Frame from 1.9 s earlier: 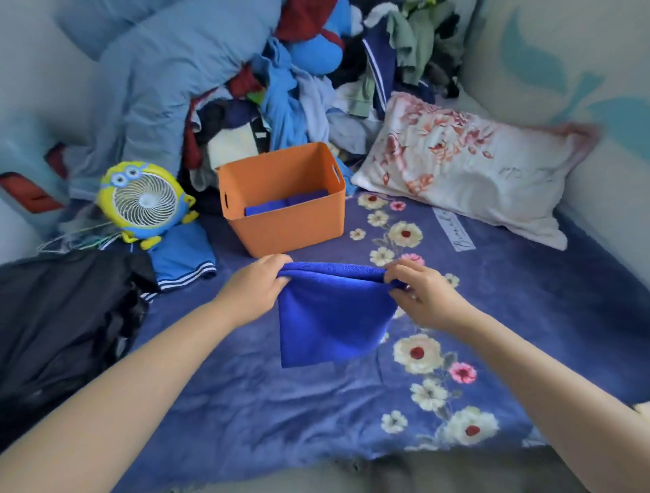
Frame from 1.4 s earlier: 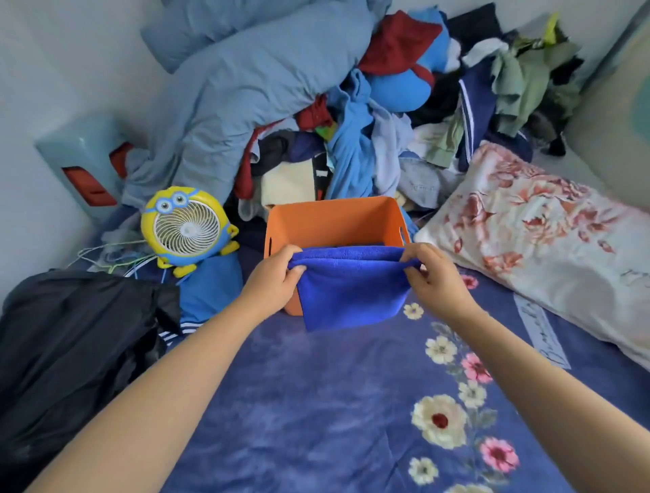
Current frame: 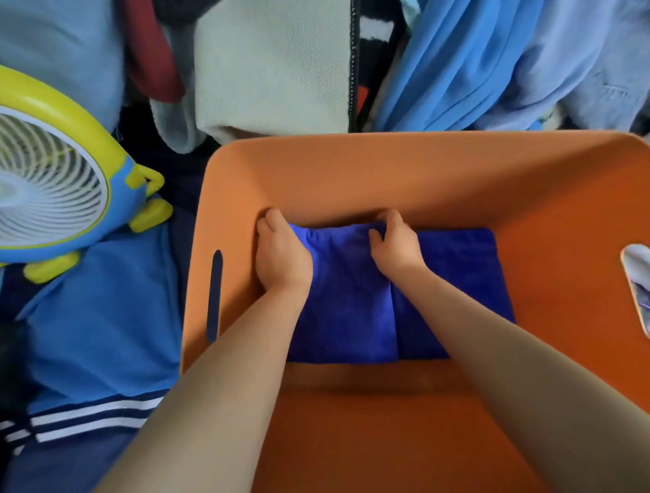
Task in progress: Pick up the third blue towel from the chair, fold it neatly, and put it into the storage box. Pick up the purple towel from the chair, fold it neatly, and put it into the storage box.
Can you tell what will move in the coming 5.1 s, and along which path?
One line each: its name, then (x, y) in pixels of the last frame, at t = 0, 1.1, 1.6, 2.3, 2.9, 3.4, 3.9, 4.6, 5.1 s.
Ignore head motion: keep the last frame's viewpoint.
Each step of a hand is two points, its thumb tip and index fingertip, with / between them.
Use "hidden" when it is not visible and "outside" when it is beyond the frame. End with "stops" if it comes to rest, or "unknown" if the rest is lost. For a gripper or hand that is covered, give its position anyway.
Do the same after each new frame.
blue towel: (341, 295) (338, 311) (338, 311) (338, 311) hidden hidden hidden hidden hidden
left hand: (277, 237)/(268, 215) (303, 272)/(300, 258) unknown
right hand: (373, 228)/(377, 216) (394, 268)/(385, 230) unknown

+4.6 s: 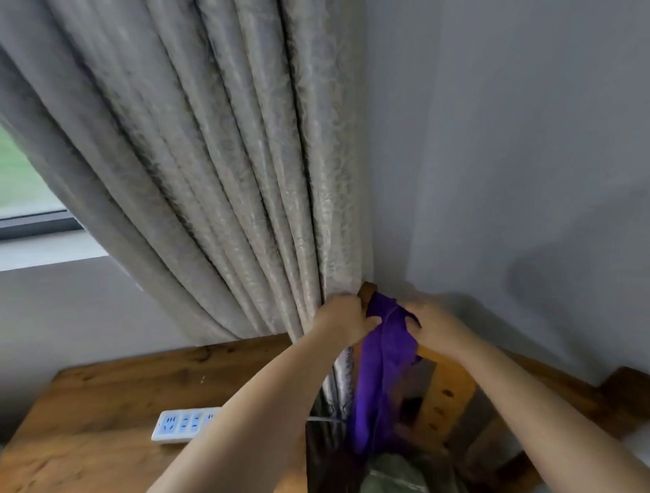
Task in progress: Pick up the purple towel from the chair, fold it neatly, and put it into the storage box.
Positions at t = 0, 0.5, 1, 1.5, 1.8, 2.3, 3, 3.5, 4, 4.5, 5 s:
purple towel: (381, 366) (381, 365) (361, 369) (161, 455) outside outside outside outside outside outside outside
left hand: (378, 315)/(355, 318) (369, 326)/(368, 342) (318, 336)/(323, 337) outside outside outside outside outside outside outside outside
right hand: (402, 317)/(390, 299) (403, 328)/(395, 306) (390, 339)/(393, 346) outside outside outside outside outside outside outside outside

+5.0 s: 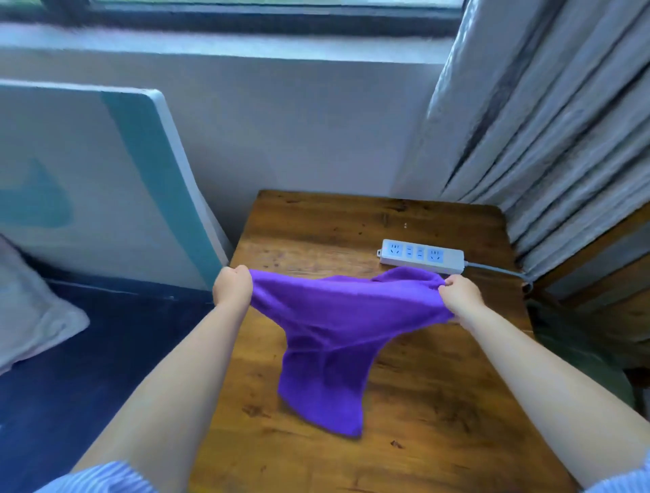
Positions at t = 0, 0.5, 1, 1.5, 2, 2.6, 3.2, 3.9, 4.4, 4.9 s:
purple towel: (340, 330) (322, 300) (269, 196) (293, 330) (294, 394) (306, 390) (311, 375) (301, 381) (294, 381) (290, 375)
left hand: (234, 270)/(235, 277) (237, 187)/(242, 191) (170, 163)/(173, 166) (205, 374)/(204, 378) (181, 470)/(171, 480) (273, 319)/(274, 316) (307, 299)/(310, 299) (257, 326)/(252, 326) (247, 327)/(239, 332) (218, 321)/(218, 321)
right hand: (445, 286)/(441, 287) (388, 181)/(379, 182) (354, 126)/(344, 128) (372, 350)/(378, 357) (402, 472)/(405, 471) (353, 316)/(357, 299) (346, 313)/(344, 317) (362, 327)/(362, 324) (359, 324)/(359, 324) (357, 288)/(356, 296)

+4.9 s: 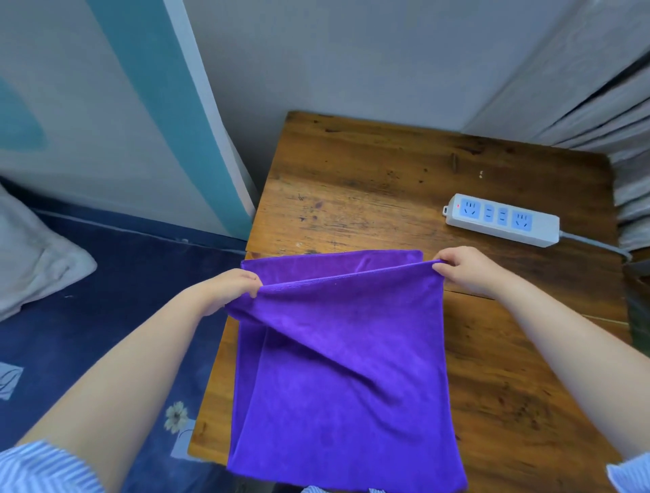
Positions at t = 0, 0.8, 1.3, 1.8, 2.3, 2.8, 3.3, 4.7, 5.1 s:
purple towel: (345, 366) (339, 355) (344, 364) (376, 325) (644, 274) (353, 383) (404, 134) (336, 349) (335, 359)
left hand: (256, 297)/(256, 297) (253, 264)/(252, 270) (251, 259)/(244, 262) (250, 184)/(249, 189) outside/(94, 0) (70, 107)/(112, 98) (58, 10)/(100, 31) (230, 444)/(218, 423) (322, 293)/(324, 272)
right hand: (428, 264)/(426, 274) (410, 257)/(407, 260) (430, 259)/(430, 263) (624, 255)/(594, 232) unknown

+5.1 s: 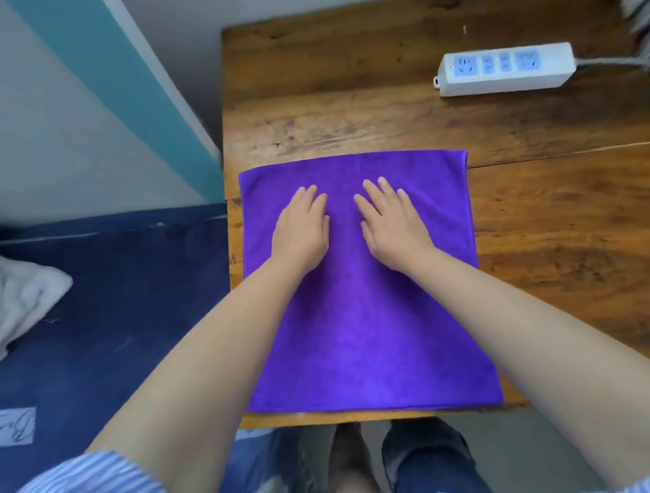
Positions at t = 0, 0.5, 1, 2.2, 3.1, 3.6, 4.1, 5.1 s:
purple towel: (361, 285) (361, 285) (361, 285) (363, 221) (367, 259) stops
left hand: (325, 212)/(319, 192) (280, 180)/(274, 156) (255, 172)/(266, 158) (210, 155)/(210, 150) (237, 317)/(229, 322) (297, 256)/(306, 243) (323, 228)/(312, 196) (367, 283)/(352, 236)
right hand: (362, 220)/(359, 195) (426, 164)/(430, 138) (451, 156)/(444, 153) (535, 116)/(526, 108) (502, 312)/(490, 308) (421, 259)/(413, 242) (393, 218)/(395, 183) (470, 272)/(500, 248)

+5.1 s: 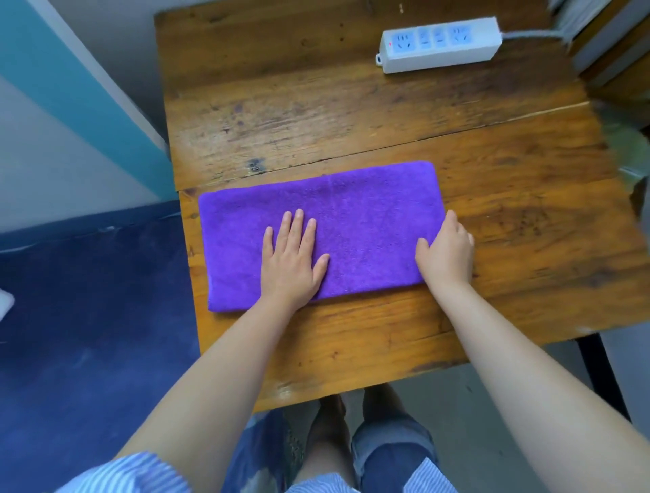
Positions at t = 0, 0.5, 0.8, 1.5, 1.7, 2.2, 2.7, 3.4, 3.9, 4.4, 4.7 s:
purple towel: (327, 234) (329, 232) (332, 224) (266, 244) (271, 248) (269, 245) (274, 240) (274, 240) (272, 233) (241, 360) outside
left hand: (328, 256)/(311, 216) (335, 243)/(311, 210) (319, 232)/(304, 204) (190, 220)/(210, 226) (209, 223)/(211, 221) (205, 212)/(210, 219) (273, 267)/(260, 249) (283, 308)/(268, 290) (303, 336)/(275, 300) (216, 443)/(210, 420) outside
right hand: (425, 238)/(450, 213) (420, 215)/(431, 219) (402, 192)/(422, 180) (237, 287)/(237, 275) (277, 274)/(282, 269) (296, 241)/(302, 224) (268, 210)/(269, 180) (343, 285)/(322, 272) (349, 274)/(337, 274) (301, 349)/(283, 335) outside

